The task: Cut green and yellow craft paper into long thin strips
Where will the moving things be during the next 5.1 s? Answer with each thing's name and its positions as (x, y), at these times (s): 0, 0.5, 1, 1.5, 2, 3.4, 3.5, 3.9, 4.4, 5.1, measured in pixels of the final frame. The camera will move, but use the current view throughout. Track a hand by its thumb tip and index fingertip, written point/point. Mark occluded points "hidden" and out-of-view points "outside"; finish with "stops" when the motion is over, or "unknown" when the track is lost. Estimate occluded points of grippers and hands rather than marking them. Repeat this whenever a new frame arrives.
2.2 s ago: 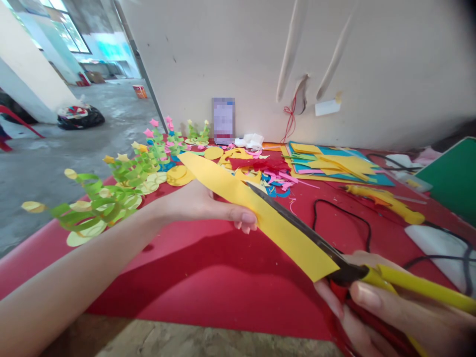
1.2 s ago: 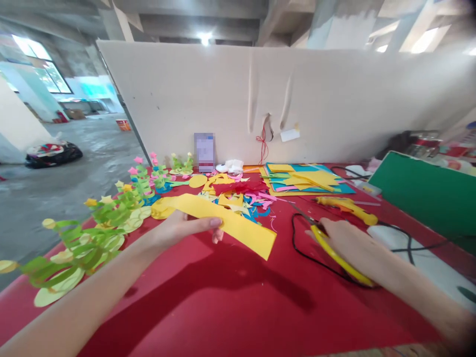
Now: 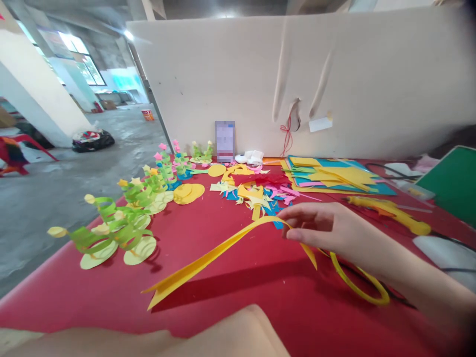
long yellow paper strip: (245, 231) (238, 236) (253, 230) (264, 201) (278, 208) (283, 198) (277, 207) (285, 189) (296, 206) (302, 186)
right hand: (286, 233)/(276, 220) (285, 229)/(275, 223) (301, 203)/(282, 205) (309, 218)/(295, 233) (291, 239)/(273, 231) (293, 227)/(286, 236) (297, 225)/(291, 236) (291, 231)/(275, 227) (294, 226)/(274, 216) (304, 242)/(278, 219)

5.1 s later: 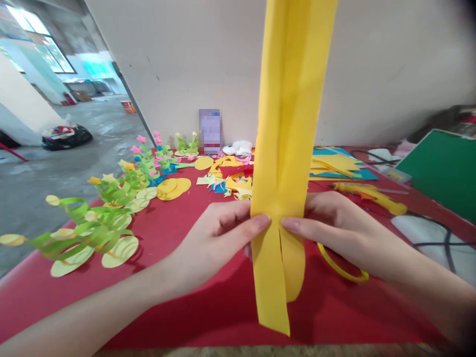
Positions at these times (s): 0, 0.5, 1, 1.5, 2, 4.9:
long yellow paper strip: (283, 174) (289, 181) (273, 196) (266, 220) (270, 219) (283, 198)
left hand: (270, 219)/(286, 221) (273, 229)/(296, 227) (271, 229)/(287, 234) (267, 215)/(269, 231) (270, 227)/(274, 238) (230, 210)/(225, 254)
right hand: (284, 232)/(258, 210) (285, 233)/(262, 227) (284, 229)/(271, 237) (279, 224)/(281, 233) (284, 212)/(286, 225) (304, 198)/(302, 206)

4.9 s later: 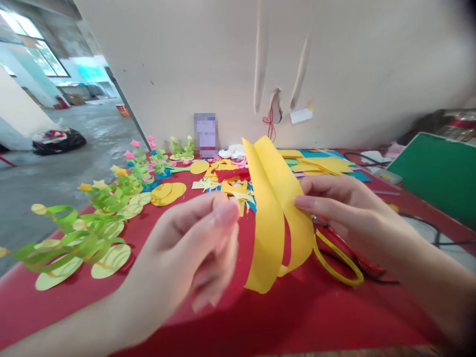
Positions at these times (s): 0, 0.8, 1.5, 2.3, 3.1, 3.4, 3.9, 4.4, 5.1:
long yellow paper strip: (275, 203) (264, 216) (266, 217) (253, 242) (242, 267) (256, 272) (259, 283) (218, 280) (262, 250)
long yellow paper strip: hidden hidden hidden hidden hidden hidden hidden (326, 249) (268, 202)
left hand: (221, 217)/(216, 263) (259, 218)/(251, 245) (260, 226)/(264, 247) (254, 231)/(248, 247) (254, 220)/(247, 240) (256, 229)/(250, 251) (257, 225)/(262, 240) (233, 209)/(230, 224) (236, 199)/(228, 224)
right hand: (296, 204)/(294, 211) (278, 220)/(254, 207) (279, 230)/(253, 220) (278, 227)/(258, 222) (273, 227)/(273, 242) (277, 229)/(291, 245) (277, 240)/(290, 255) (292, 197)/(306, 207) (300, 226)/(289, 226)

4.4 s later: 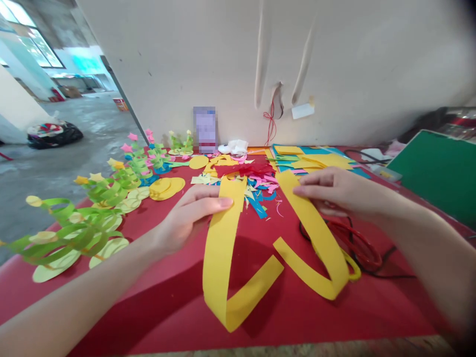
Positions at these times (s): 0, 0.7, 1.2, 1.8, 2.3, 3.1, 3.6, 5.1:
long yellow paper strip: (217, 273) (262, 244) (255, 266) (243, 226) (210, 270) (198, 288) (219, 279) (225, 284)
long yellow paper strip: (326, 243) (268, 197) (279, 221) stops
left hand: (233, 203)/(230, 218) (237, 193)/(228, 217) (254, 209)/(241, 231) (248, 251)/(264, 253) (251, 205)/(270, 212) (265, 218)/(271, 239) (265, 225)/(275, 224) (262, 215)/(261, 224)
right hand: (292, 192)/(306, 202) (300, 221)/(288, 222) (269, 212)/(260, 210) (333, 147)/(331, 149) (264, 205)/(262, 206) (275, 220)/(269, 226) (275, 216)/(273, 219) (268, 225)/(269, 228)

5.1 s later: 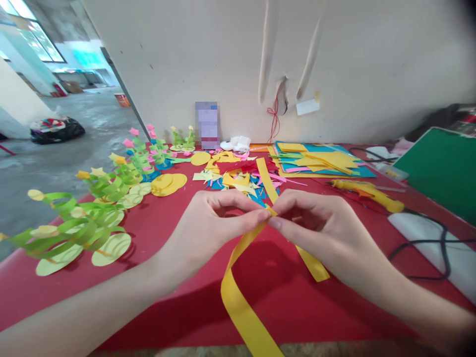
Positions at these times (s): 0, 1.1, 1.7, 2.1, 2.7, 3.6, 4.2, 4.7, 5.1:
long yellow paper strip: (229, 283) (228, 285) (214, 286) (210, 291) (201, 289) (201, 287) (213, 281) (214, 276) (227, 255)
left hand: (267, 212)/(266, 221) (268, 214)/(259, 227) (271, 218)/(273, 236) (271, 235)/(270, 258) (260, 249)/(264, 276) (274, 241)/(273, 249) (276, 241)/(274, 260) (277, 231)/(268, 251) (275, 229)/(262, 245)
right hand: (273, 222)/(274, 226) (274, 217)/(281, 223) (278, 211)/(285, 216) (273, 227)/(268, 230) (296, 213)/(295, 219) (281, 234)/(275, 239) (294, 226)/(294, 234) (281, 221)/(290, 238) (307, 204)/(315, 218)

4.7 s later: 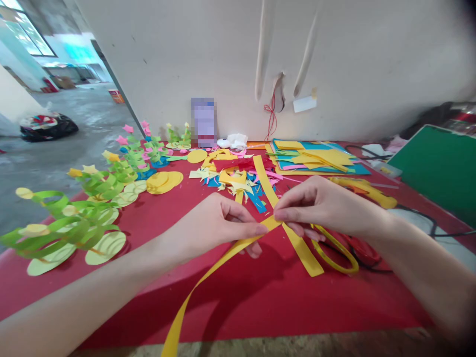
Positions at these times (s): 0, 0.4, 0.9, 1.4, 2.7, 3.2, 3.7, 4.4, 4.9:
long yellow paper strip: (208, 273) (221, 252) (220, 251) (234, 269) (267, 239) (268, 253) (279, 262) (288, 241) (322, 232)
left hand: (271, 228)/(263, 247) (269, 226)/(257, 241) (267, 227)/(258, 241) (273, 255)/(264, 269) (271, 241)/(262, 267) (274, 248)/(266, 278) (273, 262)/(275, 292) (266, 256)/(258, 269) (236, 223)/(240, 221)
right hand: (275, 217)/(285, 234) (301, 200)/(310, 214) (304, 204)/(309, 219) (276, 249)/(275, 268) (314, 224)/(308, 232) (282, 249)/(279, 257) (295, 254)/(301, 265) (317, 231)/(309, 234) (274, 233)/(278, 253)

